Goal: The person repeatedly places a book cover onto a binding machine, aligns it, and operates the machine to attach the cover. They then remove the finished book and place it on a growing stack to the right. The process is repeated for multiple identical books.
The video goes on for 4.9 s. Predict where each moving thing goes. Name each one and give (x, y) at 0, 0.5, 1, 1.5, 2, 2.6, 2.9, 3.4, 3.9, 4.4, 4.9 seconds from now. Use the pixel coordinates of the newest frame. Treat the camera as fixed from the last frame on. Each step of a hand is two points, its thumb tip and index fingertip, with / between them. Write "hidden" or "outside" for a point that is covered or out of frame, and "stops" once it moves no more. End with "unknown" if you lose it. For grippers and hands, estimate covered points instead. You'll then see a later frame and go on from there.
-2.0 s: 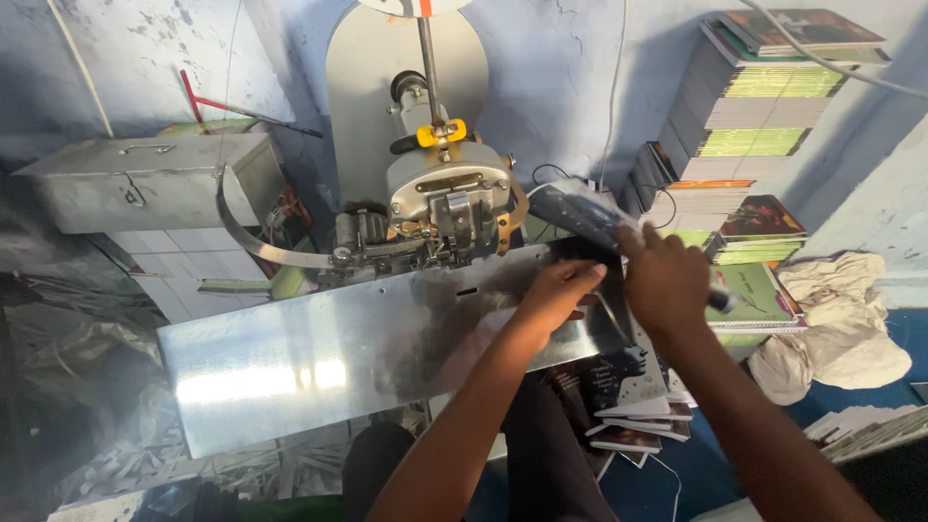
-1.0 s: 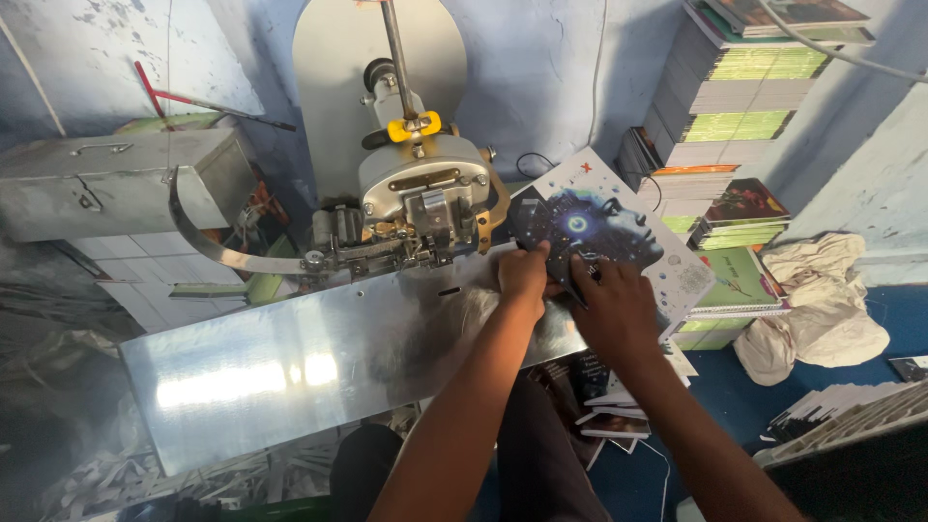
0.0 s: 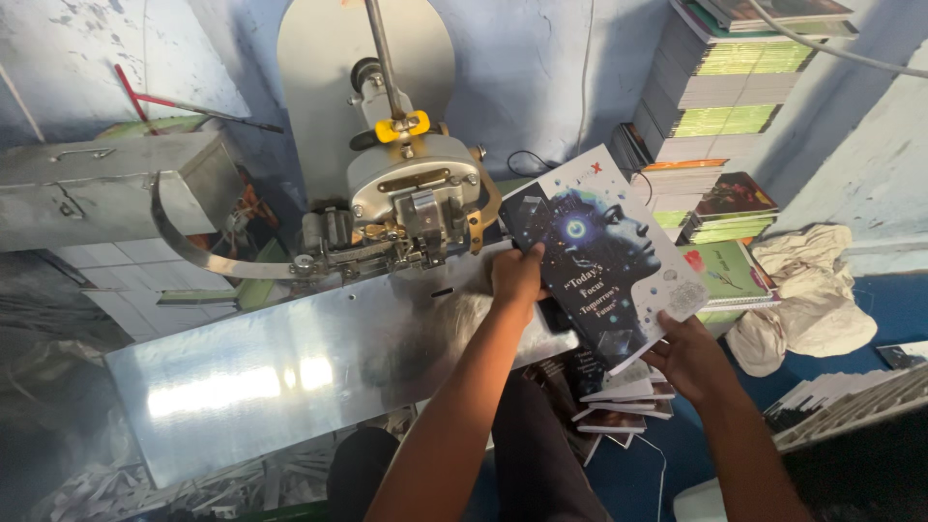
notebook with blue face and galaxy cover: (602, 257) (610, 251) (675, 237) (690, 258) (639, 312) stops
left hand: (540, 245)/(548, 255) (539, 246)/(549, 258) (532, 255)/(545, 258) (530, 256)/(543, 258) (529, 257)/(542, 261) (529, 259)/(542, 261) (531, 260)/(544, 262) (541, 271)/(544, 262) (517, 288)/(513, 272) (438, 330)/(430, 307) (402, 339)/(390, 313)
right hand: (659, 314)/(654, 303) (667, 312)/(667, 296) (717, 304)/(721, 285) (722, 315)/(728, 302) (695, 321)/(692, 334) (716, 258)/(712, 261) (720, 226)/(718, 222) (651, 204)/(662, 188) (540, 273)/(542, 234) (532, 276)/(544, 234) (473, 306)/(474, 266)

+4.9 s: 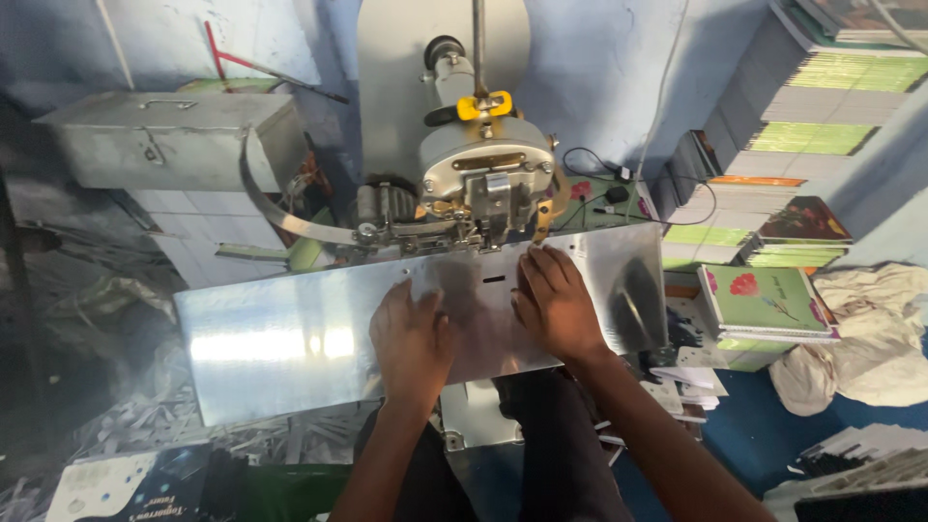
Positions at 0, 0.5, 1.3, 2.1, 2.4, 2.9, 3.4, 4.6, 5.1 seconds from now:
notebook with blue face and galaxy cover: (133, 490) (133, 490) (133, 490) (133, 490) (133, 490) outside outside (49, 453) (220, 384)
left hand: (444, 320)/(436, 292) (415, 328)/(402, 300) (374, 338)/(356, 309) (252, 469)/(208, 455) (236, 492)/(189, 474) (212, 518)/(180, 499) (195, 516)/(164, 498) (207, 370)/(204, 339) (333, 390)/(340, 347)
right hand: (518, 298)/(525, 258) (458, 301)/(448, 273) (422, 314)/(401, 286) (424, 310)/(405, 288) (425, 313)/(406, 289) (425, 312)/(406, 289) (426, 312)/(407, 290) (422, 318)/(405, 295) (401, 286)/(379, 306)

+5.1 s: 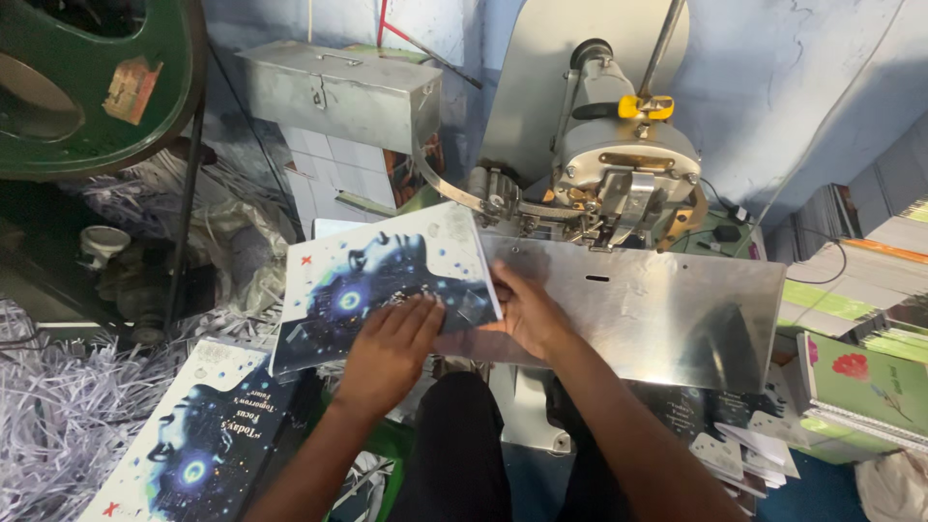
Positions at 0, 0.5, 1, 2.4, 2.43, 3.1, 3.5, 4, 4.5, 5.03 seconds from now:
notebook with blue face and galaxy cover: (384, 287) (395, 302) (394, 306) (393, 308) (394, 307) (365, 297) (319, 269) (297, 278) (295, 263) (363, 281)
left hand: (419, 339)/(436, 302) (443, 373)/(444, 331) (357, 261)/(348, 230) (311, 275)/(306, 275) (309, 281)/(306, 282) (300, 340)/(301, 315) (258, 328)/(254, 301) (208, 320)/(218, 303) (162, 264)/(192, 260) (287, 237)/(289, 228)
right hand: (499, 264)/(472, 277) (471, 303)/(461, 293) (475, 311)/(465, 296) (475, 312)/(465, 298) (475, 311)/(465, 297) (454, 296)/(443, 285) (469, 265)/(451, 247) (425, 324)/(420, 309) (410, 294)/(403, 281) (456, 262)/(446, 255)

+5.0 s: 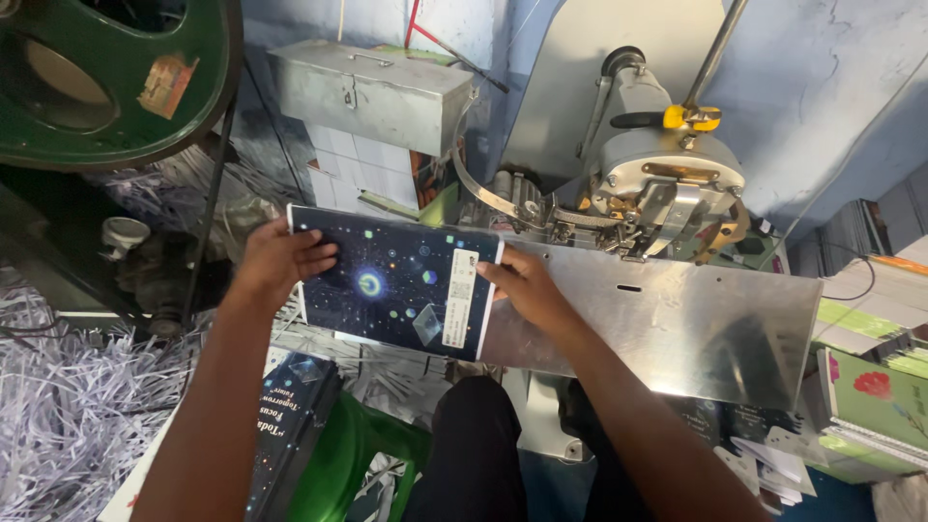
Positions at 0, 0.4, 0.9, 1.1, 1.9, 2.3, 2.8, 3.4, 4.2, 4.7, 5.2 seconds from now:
notebook with blue face and galaxy cover: (394, 283) (419, 291) (431, 298) (445, 301) (513, 310) (544, 314) (556, 312) (557, 314) (569, 315) (604, 320) (617, 322)
left hand: (313, 235)/(316, 226) (350, 238)/(347, 231) (367, 245)/(343, 243) (383, 247)/(360, 254) (447, 257)/(423, 262) (479, 261)/(452, 264) (491, 261)/(463, 259) (492, 263)/(465, 262) (500, 274)/(493, 252) (535, 277)/(532, 257) (547, 279)/(544, 259)
right hand: (482, 266)/(471, 259) (500, 264)/(497, 263) (513, 270)/(518, 282) (530, 271)/(535, 281) (600, 280)/(604, 291) (632, 285)/(638, 296) (643, 288)/(663, 245) (645, 298)/(655, 256) (643, 289)/(666, 255) (682, 296)/(705, 267) (693, 295)/(717, 264)

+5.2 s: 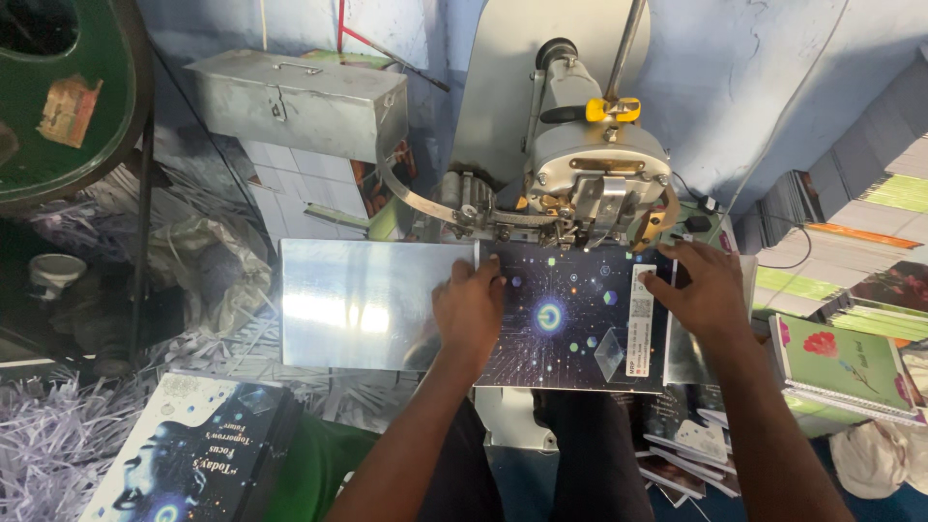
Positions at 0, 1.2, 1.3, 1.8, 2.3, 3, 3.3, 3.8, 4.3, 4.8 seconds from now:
notebook with blue face and galaxy cover: (573, 315) (599, 318) (602, 316) (628, 318) (640, 320) (640, 320) (642, 321) (642, 322) (666, 322) (715, 317)
left hand: (500, 279)/(496, 259) (521, 291)/(522, 262) (523, 293)/(524, 264) (548, 295)/(550, 265) (562, 297)/(564, 266) (562, 299)/(561, 266) (563, 298)/(562, 267) (563, 300)/(564, 266) (579, 324)/(582, 270) (615, 336)/(613, 281)
right hand: (643, 280)/(663, 248) (602, 266)/(603, 243) (590, 267)/(593, 243) (608, 268)/(616, 242) (621, 268)/(633, 258) (622, 269)/(632, 252) (623, 270)/(634, 256) (653, 301)/(648, 244) (681, 298)/(676, 236) (742, 301)/(745, 254)

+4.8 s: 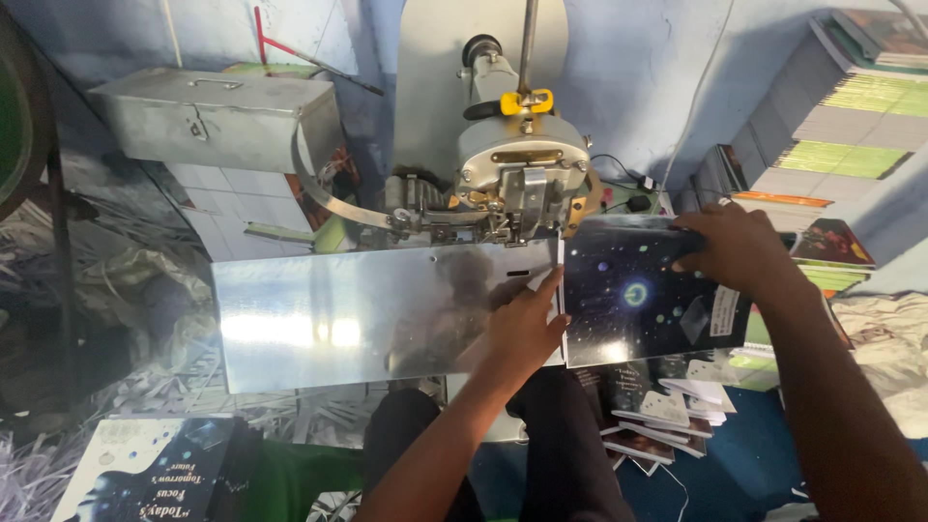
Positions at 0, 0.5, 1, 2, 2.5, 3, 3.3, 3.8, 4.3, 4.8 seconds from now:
notebook with blue face and galaxy cover: (657, 290) (729, 266) (784, 189) (682, 264) (680, 261) (674, 276) (677, 281) (687, 287) (763, 282) (773, 308)
left hand: (566, 320)/(559, 268) (600, 322)/(593, 280) (614, 322)/(601, 273) (617, 254)/(621, 279) (611, 259)/(617, 274) (608, 258)/(613, 276) (607, 259)/(612, 275) (611, 258)/(614, 278) (611, 263)/(613, 275) (604, 274)/(610, 279)
right hand: (679, 272)/(677, 227) (788, 268)/(804, 250) (831, 213)/(848, 201) (633, 296)/(652, 261) (629, 324)/(643, 278) (713, 330)/(769, 323) (733, 344)/(732, 340) (727, 362)/(731, 345) (787, 367)/(796, 350) (794, 370)/(800, 356)

